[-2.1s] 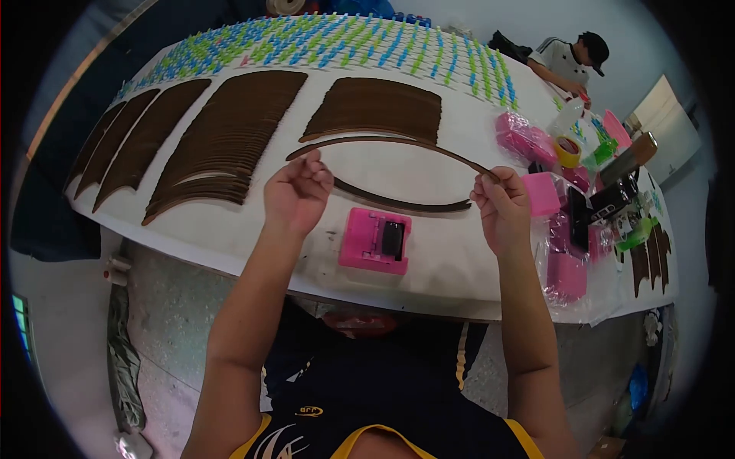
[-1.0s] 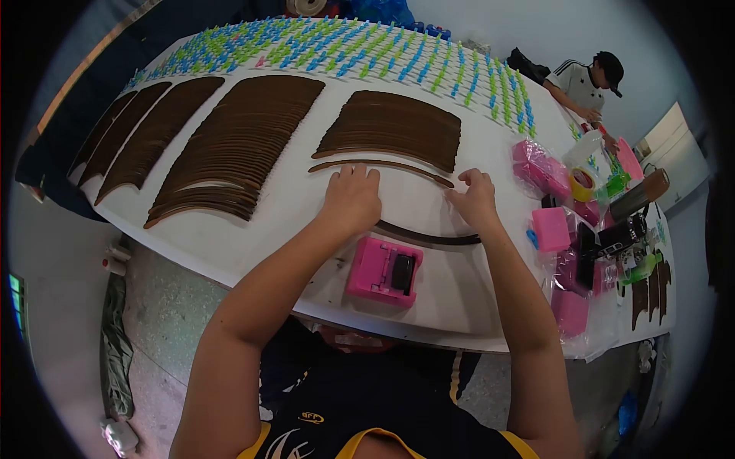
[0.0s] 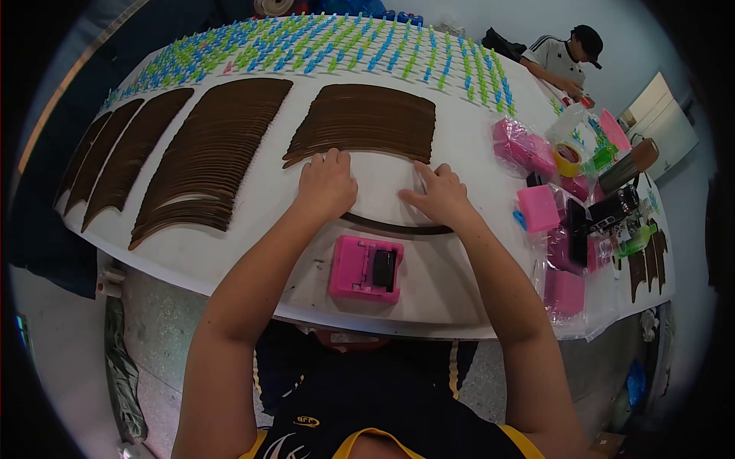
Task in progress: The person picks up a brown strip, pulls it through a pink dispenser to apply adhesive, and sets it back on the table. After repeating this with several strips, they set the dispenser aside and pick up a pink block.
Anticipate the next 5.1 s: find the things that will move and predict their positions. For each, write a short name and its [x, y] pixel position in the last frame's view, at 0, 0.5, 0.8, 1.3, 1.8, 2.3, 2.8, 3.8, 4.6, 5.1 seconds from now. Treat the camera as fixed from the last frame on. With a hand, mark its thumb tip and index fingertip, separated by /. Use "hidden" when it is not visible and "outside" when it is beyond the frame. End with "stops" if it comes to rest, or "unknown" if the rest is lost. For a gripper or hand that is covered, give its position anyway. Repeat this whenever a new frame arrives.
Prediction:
curved brown strip: hidden hidden hidden hidden [378, 226] [391, 243] [309, 188] [315, 168] [319, 249] [339, 257]
left hand: [348, 181]/[342, 165] [342, 182]/[333, 167] [328, 186]/[314, 171] [329, 185]/[314, 170] [320, 192]/[313, 191] [389, 236]/[384, 233] [364, 248]/[366, 250] [348, 244]/[353, 249] [357, 267]/[366, 265] [358, 265]/[371, 265]
right hand: [402, 196]/[418, 166] [403, 196]/[419, 166] [411, 203]/[422, 176] [445, 245]/[448, 232] [453, 236]/[455, 232] [448, 238]/[449, 235] [409, 261]/[411, 251] [384, 261]/[383, 251] [413, 268]/[404, 264] [431, 270]/[420, 266]

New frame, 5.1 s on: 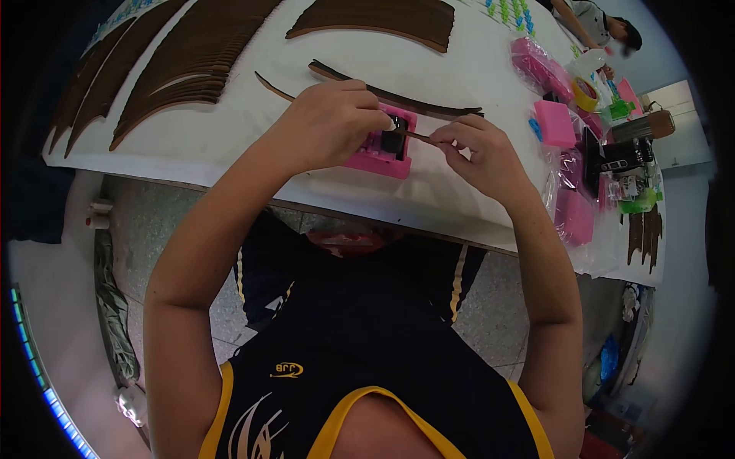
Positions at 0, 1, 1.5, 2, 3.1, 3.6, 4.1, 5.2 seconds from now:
curved brown strip: [345, 117] [430, 137] [513, 109] [476, 100] [433, 71] [396, 28] [370, 35] [371, 34]
left hand: [365, 127]/[381, 127] [369, 128]/[385, 127] [409, 123]/[426, 113] [381, 100]/[393, 92] [274, 84]/[285, 75] [315, 45]/[322, 37] [380, 48]/[384, 51] [360, 62]/[354, 46]
right hand: [447, 145]/[436, 137] [538, 184]/[535, 175] [608, 120]/[606, 105] [580, 114]/[582, 108] [543, 138]/[549, 113] [501, 72]/[503, 63] [448, 55]/[449, 55] [421, 82]/[438, 61]

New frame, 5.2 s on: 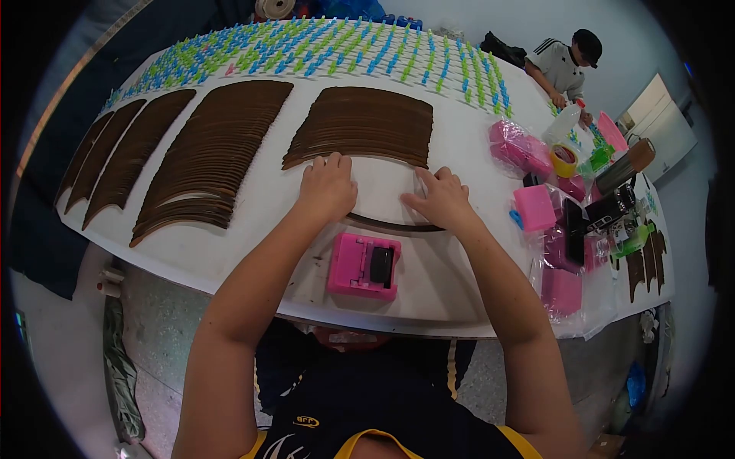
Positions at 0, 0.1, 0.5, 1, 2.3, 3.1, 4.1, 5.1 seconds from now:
curved brown strip: hidden hidden hidden [390, 227] [352, 224] [328, 166] [324, 246] [333, 253]
left hand: [350, 185]/[343, 169] [350, 185]/[343, 169] [351, 183]/[343, 167] [340, 186]/[330, 170] [395, 241]/[384, 237] [353, 240]/[358, 245] [339, 254]/[354, 254] [354, 260]/[365, 259]
right hand: [405, 199]/[419, 173] [404, 199]/[419, 172] [405, 199]/[419, 171] [434, 237]/[439, 214] [433, 228]/[438, 222] [383, 258]/[384, 249] [398, 261]/[388, 254] [410, 265]/[399, 260]

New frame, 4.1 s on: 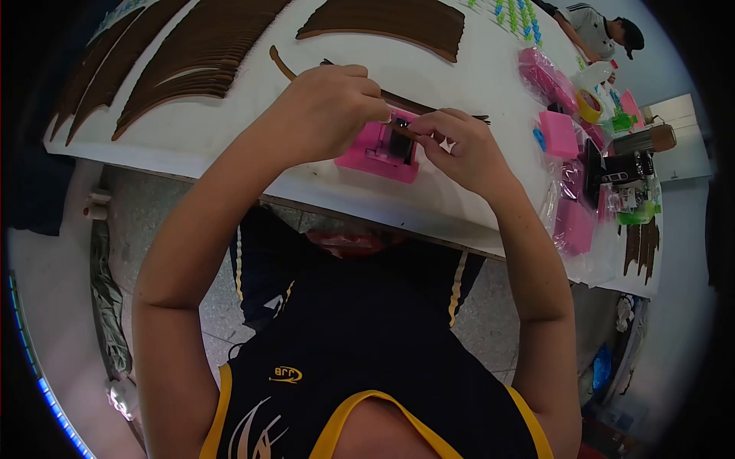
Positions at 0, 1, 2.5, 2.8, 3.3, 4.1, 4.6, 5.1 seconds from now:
curved brown strip: [339, 109] [349, 119] [443, 147] [452, 147] [525, 121] [457, 88] [446, 39] [399, 24]
left hand: [357, 117]/[375, 119] [373, 128]/[387, 127] [382, 127]/[396, 127] [387, 128]/[399, 129] [419, 131]/[437, 118] [347, 81]/[358, 70] [295, 69]/[306, 59] [303, 51]/[308, 40]
right hand: [423, 137]/[415, 126] [436, 144]/[425, 136] [535, 192]/[531, 183] [542, 191]/[538, 180] [621, 133]/[619, 118] [557, 172]/[561, 166] [549, 140]/[556, 115] [503, 74]/[502, 66]

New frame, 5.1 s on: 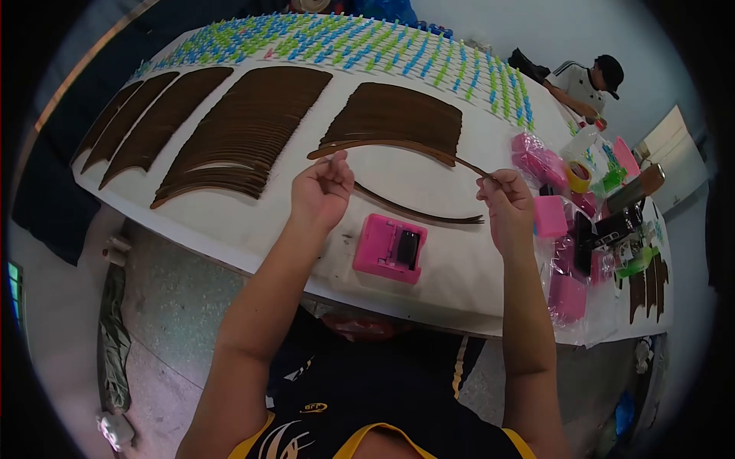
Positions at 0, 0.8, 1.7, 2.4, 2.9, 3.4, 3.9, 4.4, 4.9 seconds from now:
curved brown strip: [404, 145] [390, 158] [391, 150] stops
curved brown strip: hidden hidden hidden hidden [406, 212] [406, 212] [408, 215] [370, 187] [363, 148]
left hand: [326, 165]/[330, 155] [383, 187]/[382, 179] [381, 178]/[379, 163] [374, 177]/[367, 162] [366, 176]/[350, 162] [357, 178]/[347, 168] [393, 198]/[386, 198] [411, 222]/[413, 221] [387, 213]/[393, 216]
right hand: [489, 183]/[489, 176] [450, 181]/[453, 175] [436, 197]/[447, 176] [438, 196]/[450, 179] [458, 233]/[462, 217] [467, 225]/[468, 221] [470, 224]/[472, 221] [461, 230]/[464, 225] [417, 240]/[417, 232]

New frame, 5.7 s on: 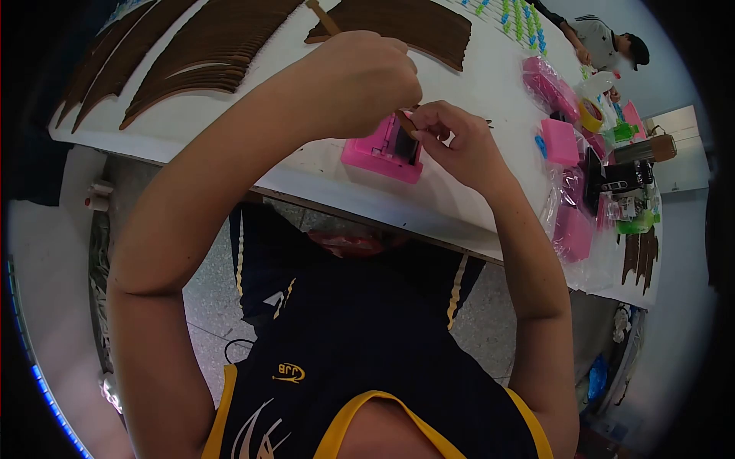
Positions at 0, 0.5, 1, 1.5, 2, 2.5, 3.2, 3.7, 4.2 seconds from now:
curved brown strip: [362, 63] [353, 118] [360, 117] [413, 136] [445, 147] [472, 152] [522, 116] [459, 83] [461, 31]
left hand: [376, 95]/[385, 101] [376, 128]/[390, 130] [381, 131]/[393, 129] [385, 129]/[404, 129] [385, 127]/[405, 127] [400, 129]/[412, 132] [441, 134]/[445, 127] [357, 75]/[370, 64] [327, 58]/[336, 50]
right hand: [420, 135]/[415, 119] [437, 144]/[426, 136] [439, 147]/[427, 138] [495, 173]/[486, 164] [538, 200]/[533, 188] [555, 196]/[552, 184] [617, 124]/[613, 110] [568, 171]/[559, 165] [539, 116]/[546, 102]

